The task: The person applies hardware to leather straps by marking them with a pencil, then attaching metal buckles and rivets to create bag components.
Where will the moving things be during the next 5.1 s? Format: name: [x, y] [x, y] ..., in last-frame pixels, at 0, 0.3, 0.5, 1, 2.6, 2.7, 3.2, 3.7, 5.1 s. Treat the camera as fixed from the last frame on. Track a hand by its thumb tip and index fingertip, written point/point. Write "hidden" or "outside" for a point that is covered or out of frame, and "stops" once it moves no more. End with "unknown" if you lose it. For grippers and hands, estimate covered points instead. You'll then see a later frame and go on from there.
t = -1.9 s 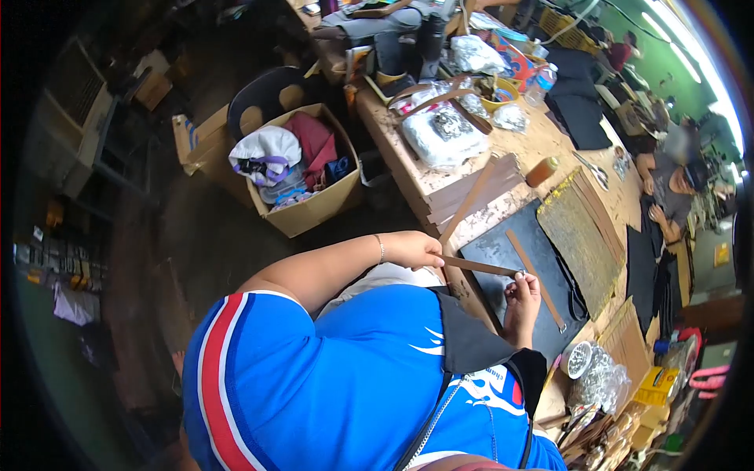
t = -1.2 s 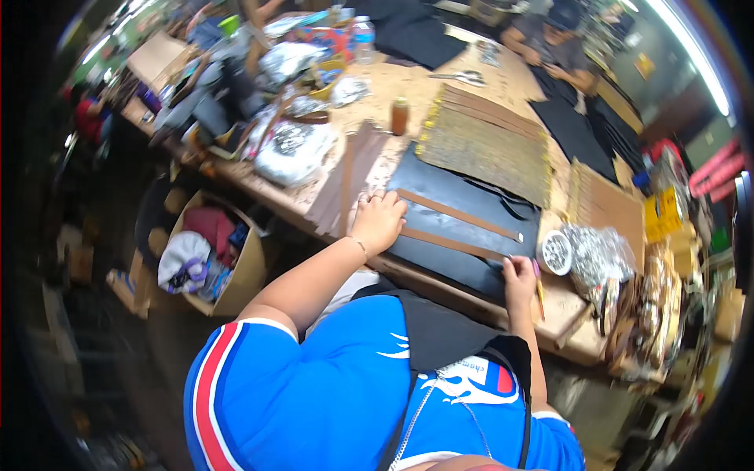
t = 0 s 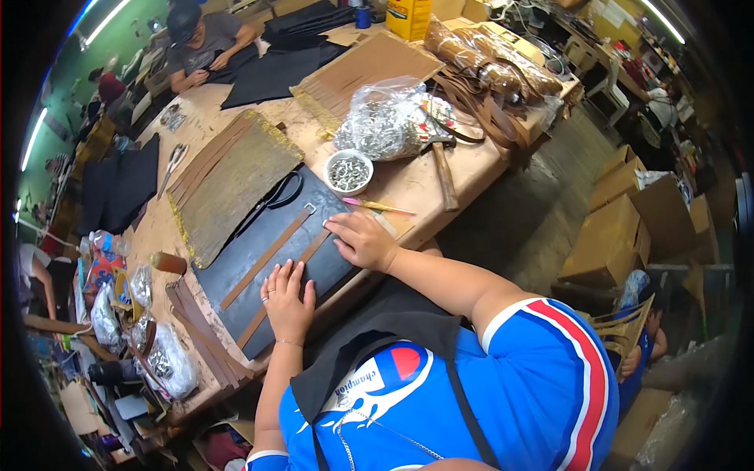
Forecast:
right hand: [338, 244]/[329, 228] [337, 244]/[326, 218] [336, 244]/[327, 226] [356, 197]/[354, 178] [325, 248]/[316, 240] [325, 249]/[316, 240] [326, 248]/[315, 240] [326, 247]/[317, 240] [328, 237]/[321, 234]

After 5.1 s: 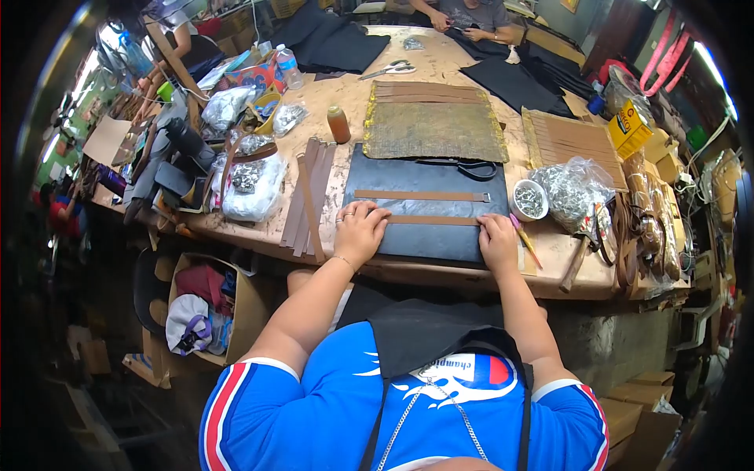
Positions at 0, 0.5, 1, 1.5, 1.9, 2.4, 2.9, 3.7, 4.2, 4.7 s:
left hand: [384, 223]/[386, 215] [384, 223]/[386, 216] [384, 222]/[386, 215] [384, 223]/[386, 213] [382, 223]/[385, 215] [382, 224]/[386, 215] [382, 224]/[386, 214] [264, 158]/[273, 137] [467, 337]/[508, 269] unknown
right hand: [484, 228]/[482, 220] [471, 259]/[465, 246] [464, 315]/[473, 309] [448, 313]/[453, 314] [442, 309]/[452, 308] [483, 313]/[483, 303] [521, 350]/[524, 344] [670, 252]/[664, 217] [478, 347]/[511, 266] [471, 345]/[498, 278]

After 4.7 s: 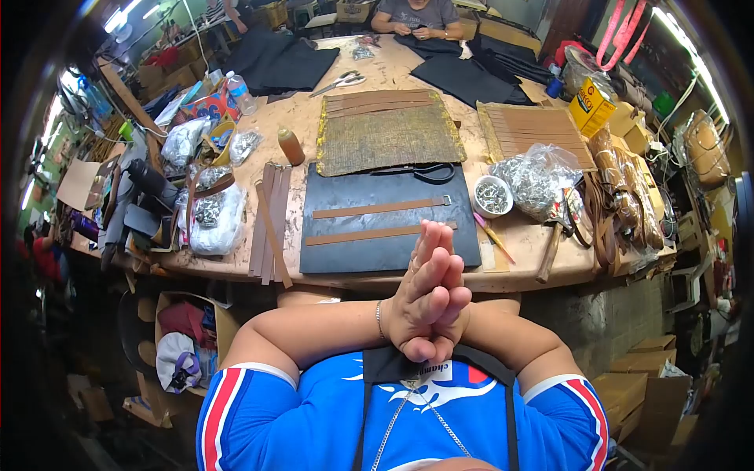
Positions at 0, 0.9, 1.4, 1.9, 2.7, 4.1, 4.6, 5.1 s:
brown leather strap with buckle: hidden hidden hidden hidden [309, 130] [309, 130] [309, 130] [332, 153]
right hand: [435, 360]/[446, 295] [442, 217]/[442, 202] [438, 232]/[437, 214] [441, 231]/[437, 214] unknown

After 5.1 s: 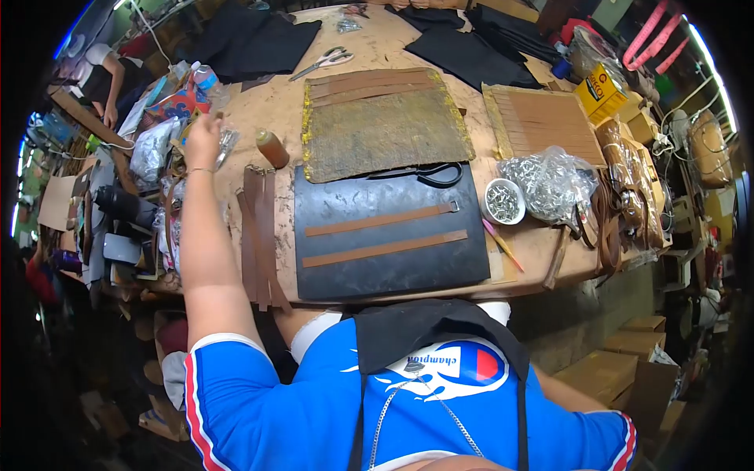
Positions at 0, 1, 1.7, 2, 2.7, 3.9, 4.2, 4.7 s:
brown leather strap with buckle: [324, 166] [373, 204] [374, 204] [381, 206] stops
left hand: [220, 121]/[212, 120] [360, 230]/[362, 216] [369, 222]/[361, 207] [391, 251]/[393, 242] [483, 338]/[481, 339] [468, 339]/[468, 335] [472, 367]/[478, 359] [501, 341]/[504, 332]
right hand: [504, 355]/[504, 355] [492, 408]/[491, 400] [436, 338]/[423, 322] [483, 377]/[467, 351] [497, 365]/[498, 355] outside outside [499, 367]/[495, 364]

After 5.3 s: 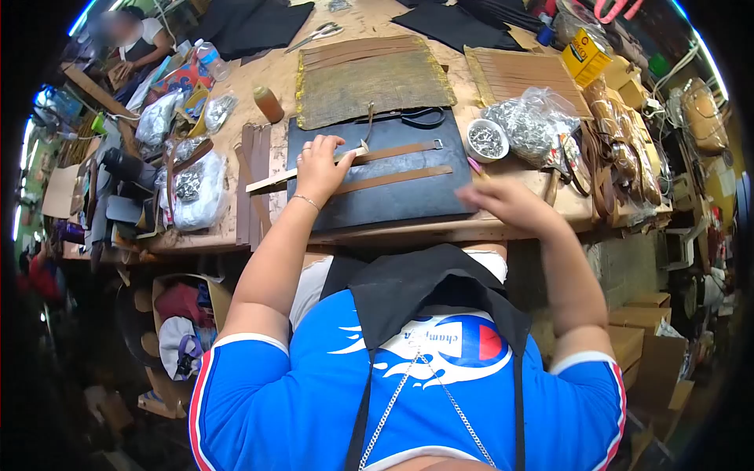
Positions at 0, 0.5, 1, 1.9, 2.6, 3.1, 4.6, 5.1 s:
brown leather strap with buckle: [375, 154] [375, 154] [375, 154] [264, 69] [257, 189] [251, 195] hidden hidden
cream strip: [299, 172] [314, 146] [314, 146] [314, 146] [314, 146] [269, 152] [318, 155] [352, 149]
brown leather strap with buckle: [364, 139] [373, 122] [379, 139] [258, 74] [250, 184] [245, 190] hidden hidden
brown leather strap with buckle: [254, 198] [254, 198] [254, 198] [254, 198] [254, 198] [257, 212] [231, 162] hidden
left hand: [350, 152]/[341, 147] [374, 130]/[370, 127] [370, 146]/[358, 140] [212, 41]/[223, 32] [245, 148]/[234, 159] [244, 156]/[235, 159] [255, 192]/[242, 175] [344, 152]/[343, 144]
right hand: [471, 206]/[460, 197] [397, 108]/[393, 106] [430, 148]/[420, 141] [404, 132]/[395, 113] [409, 156]/[401, 146] [290, 157]/[286, 155] [376, 153]/[373, 136] [412, 142]/[412, 140]

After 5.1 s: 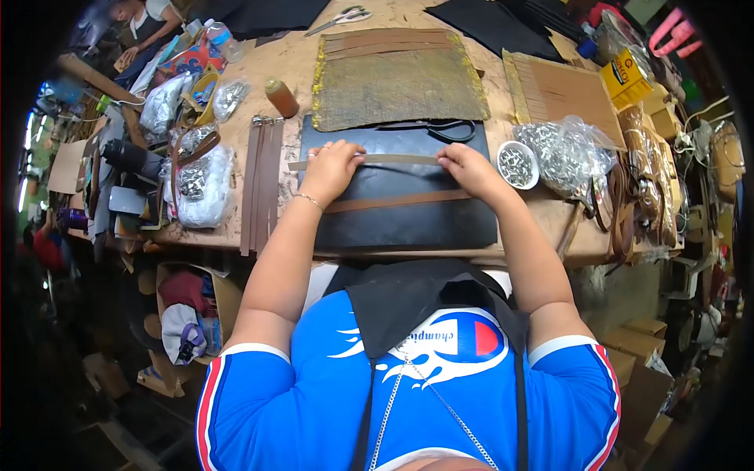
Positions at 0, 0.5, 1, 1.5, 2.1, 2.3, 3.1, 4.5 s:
plain brown leather strap: [390, 200] [390, 199] [387, 190] [400, 186] [391, 181] stops
cream strip: [371, 159] [387, 159] stops
plain brown leather strap: hidden hidden hidden hidden [384, 51] [384, 51] [381, 57] [402, 206]
plain brown leather strap: hidden hidden hidden hidden [384, 44] [384, 44] [381, 49] [407, 227]
left hand: [362, 162]/[361, 153] [364, 216]/[371, 207] [364, 184]/[358, 161] [367, 189]/[373, 181] [373, 199]/[378, 172] [375, 198]/[376, 173] [377, 200]/[375, 176] [368, 229]/[372, 194]
right hand: [438, 161]/[437, 157] [470, 203]/[468, 190] [457, 198]/[455, 179] [468, 192]/[464, 186] [419, 62]/[416, 56] [377, 49]/[373, 36] [372, 59]/[372, 43] [487, 201]/[480, 189]

